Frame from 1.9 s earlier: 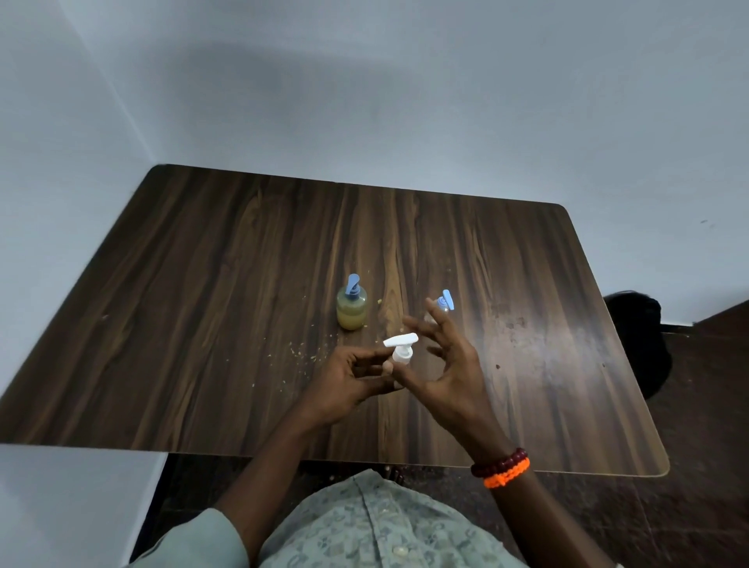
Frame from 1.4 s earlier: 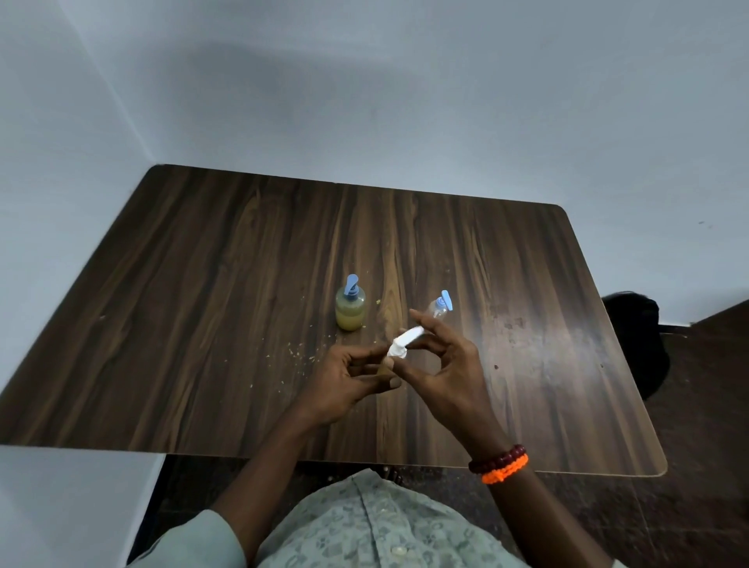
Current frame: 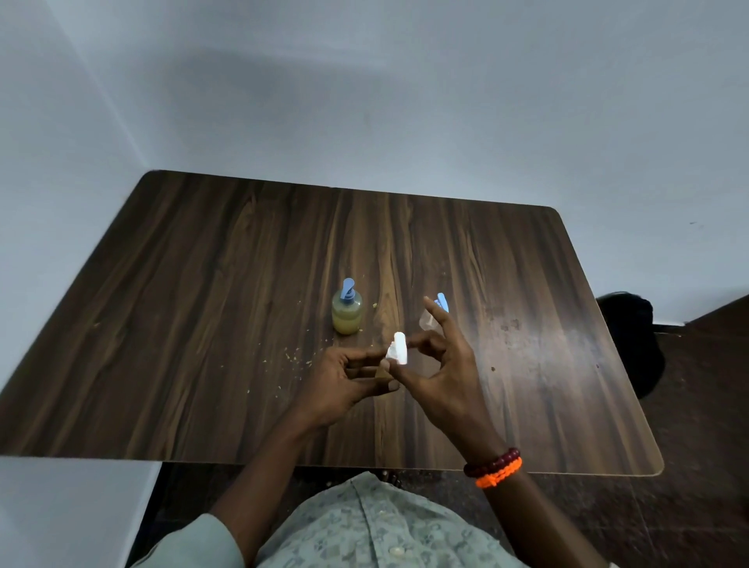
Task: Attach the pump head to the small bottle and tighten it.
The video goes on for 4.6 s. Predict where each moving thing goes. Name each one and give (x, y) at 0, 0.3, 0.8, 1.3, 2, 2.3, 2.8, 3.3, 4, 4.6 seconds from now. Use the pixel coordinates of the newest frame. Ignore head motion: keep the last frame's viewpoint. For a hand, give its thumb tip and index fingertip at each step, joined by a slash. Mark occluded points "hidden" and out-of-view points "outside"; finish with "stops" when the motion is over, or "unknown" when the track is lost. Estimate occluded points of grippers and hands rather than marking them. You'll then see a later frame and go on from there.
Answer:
white pump head: (398, 348) (400, 343) (394, 343) (408, 343) (405, 337) (404, 345) (394, 334) (392, 327) (406, 339) (384, 335)
left hand: (391, 383)/(397, 353) (391, 381)/(394, 351) (394, 385)/(395, 350) (397, 375)/(398, 345) (396, 379)/(395, 344) (397, 375)/(400, 344) (390, 368)/(396, 340) (396, 372)/(394, 338) (402, 376)/(405, 352) (394, 373)/(392, 347)
right hand: (385, 363)/(426, 299) (388, 367)/(426, 300) (389, 365)/(416, 302) (373, 358)/(394, 344) (395, 356)/(408, 307) (383, 360)/(412, 301) (385, 358)/(410, 302) (384, 346)/(406, 304) (382, 347)/(413, 303) (380, 348)/(400, 331)

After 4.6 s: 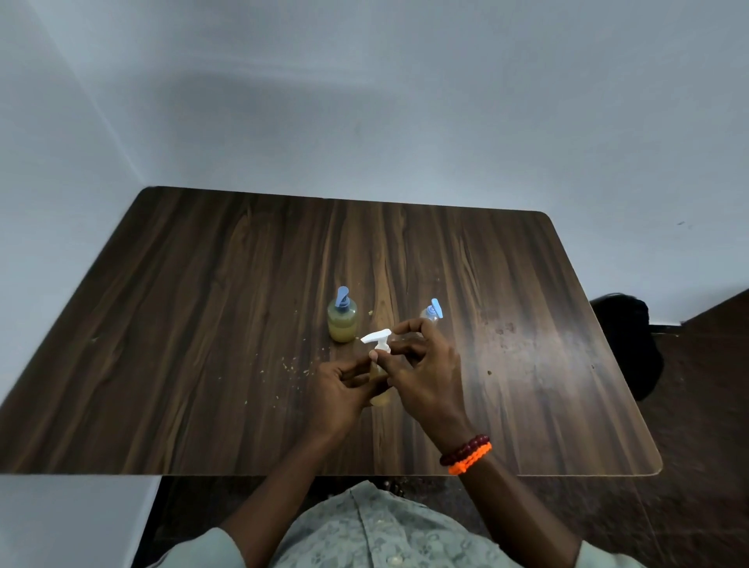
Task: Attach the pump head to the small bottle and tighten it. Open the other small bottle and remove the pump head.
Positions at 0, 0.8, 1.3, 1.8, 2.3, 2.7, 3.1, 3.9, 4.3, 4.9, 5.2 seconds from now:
white pump head: (378, 340) (394, 309) stops
small bottle of amber liquid: (379, 384) (388, 329) stops
small clear bottle: (425, 324) (425, 324) (425, 324) (425, 324) (425, 335) (429, 340) (420, 394) (408, 395) (407, 388) (399, 392) (404, 390)
blue pump head with tube: (434, 309) (434, 309) (434, 309) (434, 309) (435, 307) (438, 314) (434, 341) (414, 348) (412, 342) (408, 350) (418, 338)
left hand: (389, 377)/(386, 352) (386, 336)/(390, 318) (386, 321)/(390, 313) (381, 336)/(381, 319) (432, 332)/(424, 315) (437, 322)/(434, 308) (433, 355)/(439, 339) (402, 365)/(405, 346) (410, 375)/(403, 350) (415, 383)/(411, 358) (428, 382)/(411, 350)
right hand: (375, 353)/(394, 335) (392, 323)/(392, 318) (390, 315)/(390, 309) (386, 329)/(400, 320) (424, 338)/(443, 322) (432, 329)/(426, 325) (415, 368)/(412, 358) (391, 377)/(395, 377) (394, 380)/(397, 363) (404, 361)/(413, 347) (417, 345)/(423, 335)

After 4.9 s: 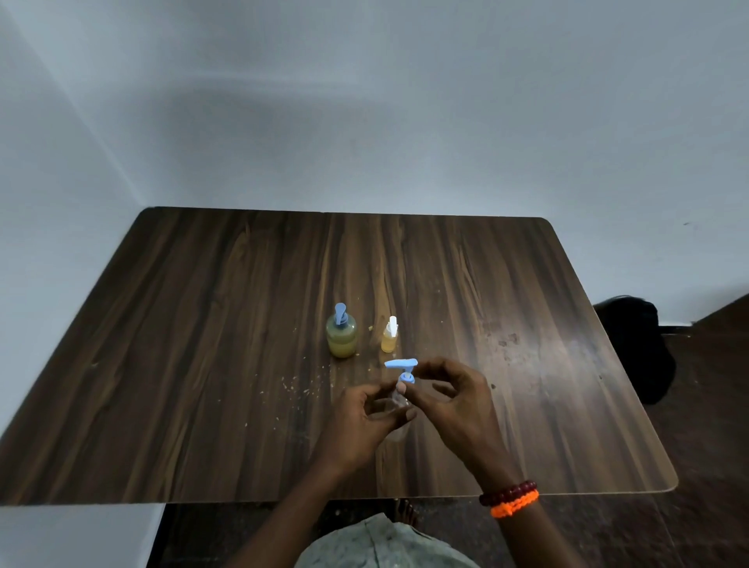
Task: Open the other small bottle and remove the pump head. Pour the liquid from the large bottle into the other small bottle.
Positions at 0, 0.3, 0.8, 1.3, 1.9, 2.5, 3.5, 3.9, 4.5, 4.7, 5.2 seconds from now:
small clear bottle: (399, 413) (406, 409) (427, 408) (423, 404) (385, 401) (306, 399) (325, 413) (349, 416) (343, 397) (344, 393) (341, 386)
blue pump head with tube: (405, 374) (415, 361) (482, 340) (479, 395) stops
large green pump bottle: (341, 335) (341, 335) (341, 335) (341, 335) (341, 335) (341, 334) (379, 416) (397, 440) (397, 437) stops
left hand: (413, 407)/(409, 380) (426, 406)/(410, 371) (443, 416)/(436, 386) (438, 411)/(431, 381) (399, 406)/(389, 378) (315, 400)/(303, 374) (331, 415)/(323, 386) (355, 420)/(353, 389) (358, 408)/(355, 374) (359, 407)/(357, 369) (355, 402)/(351, 358)
right hand: (402, 385)/(411, 369) (414, 367)/(420, 356) (483, 342)/(486, 341) (479, 395)/(482, 396) (458, 397)/(461, 396) (330, 338)/(340, 320) (355, 424)/(368, 371) (367, 445)/(387, 366) (358, 449)/(376, 359) (358, 447)/(376, 359) (364, 437)/(376, 362)

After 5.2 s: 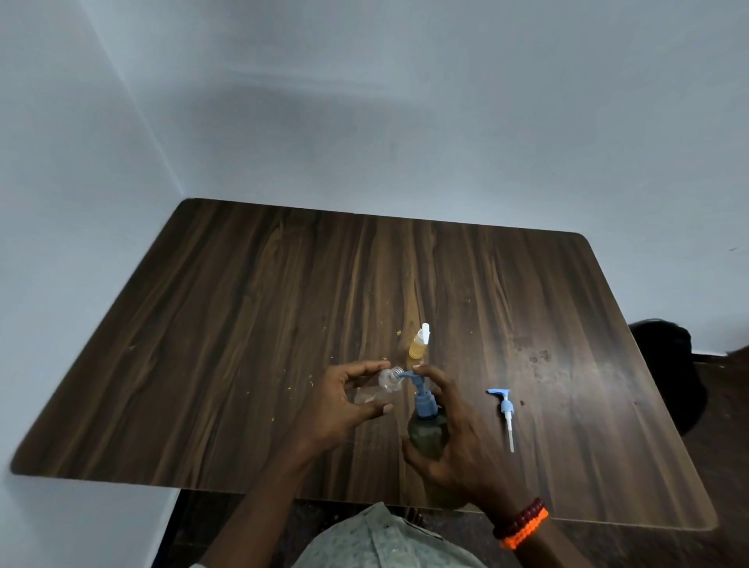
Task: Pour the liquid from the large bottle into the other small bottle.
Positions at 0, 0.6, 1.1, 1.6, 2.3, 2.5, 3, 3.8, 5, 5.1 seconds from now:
small clear bottle: (376, 390) (378, 399) (379, 402) (380, 400) (379, 393) (380, 399) (379, 403) stops
large green pump bottle: (431, 443) (428, 453) (428, 456) (430, 453) (427, 444) (428, 446) (427, 450) (429, 455) stops
left hand: (391, 407)/(388, 363) (392, 417)/(394, 373) (394, 419)/(395, 375) (395, 419)/(398, 377) (394, 411)/(394, 370) (394, 417)/(396, 377) (394, 421)/(395, 380) stops
right hand: (400, 443)/(418, 369) (394, 451)/(411, 380) (395, 451)/(413, 385) (398, 447)/(414, 386) (396, 441)/(409, 372) (396, 440)/(409, 382) (397, 444)/(409, 388) stops

